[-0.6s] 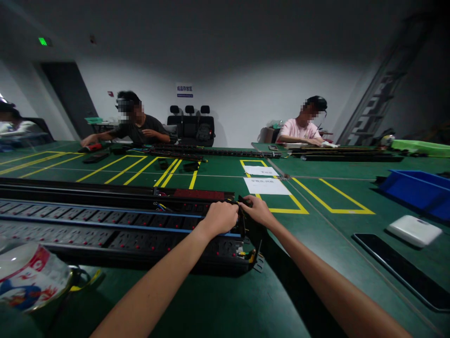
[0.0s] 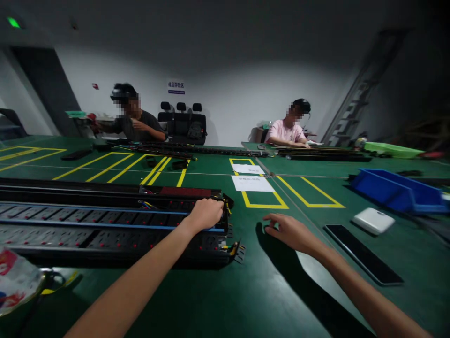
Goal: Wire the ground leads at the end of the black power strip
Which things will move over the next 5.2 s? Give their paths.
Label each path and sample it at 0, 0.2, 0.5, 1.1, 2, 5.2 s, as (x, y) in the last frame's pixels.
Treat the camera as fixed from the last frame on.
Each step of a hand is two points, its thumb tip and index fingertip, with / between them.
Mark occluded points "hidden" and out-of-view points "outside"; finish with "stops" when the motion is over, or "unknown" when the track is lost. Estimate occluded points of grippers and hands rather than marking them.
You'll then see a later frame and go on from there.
right hand: (267, 227)/(262, 220) (327, 231)/(324, 221) (369, 251)/(360, 252) (373, 254)/(368, 249) (395, 249)/(381, 248) (342, 242)/(353, 228)

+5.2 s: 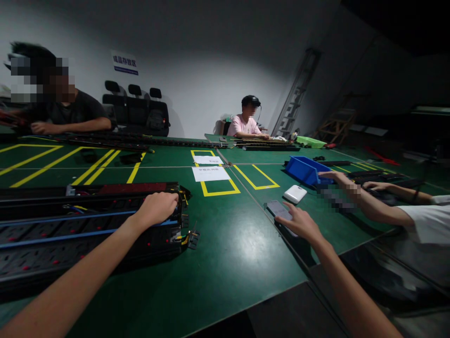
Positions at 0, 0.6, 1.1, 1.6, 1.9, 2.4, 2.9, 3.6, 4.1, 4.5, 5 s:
right hand: (276, 215)/(283, 203) (212, 189)/(213, 186) (199, 205)/(199, 204) (198, 207)/(198, 205) stops

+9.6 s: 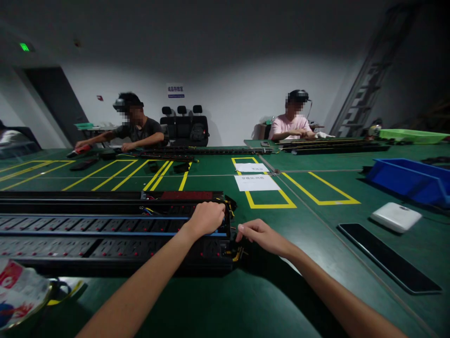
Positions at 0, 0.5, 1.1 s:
black three-terminal wired connector: (239, 246) (244, 247) (245, 262)
right hand: (238, 227)/(239, 244) (244, 255)/(235, 247) (254, 220)/(244, 219)

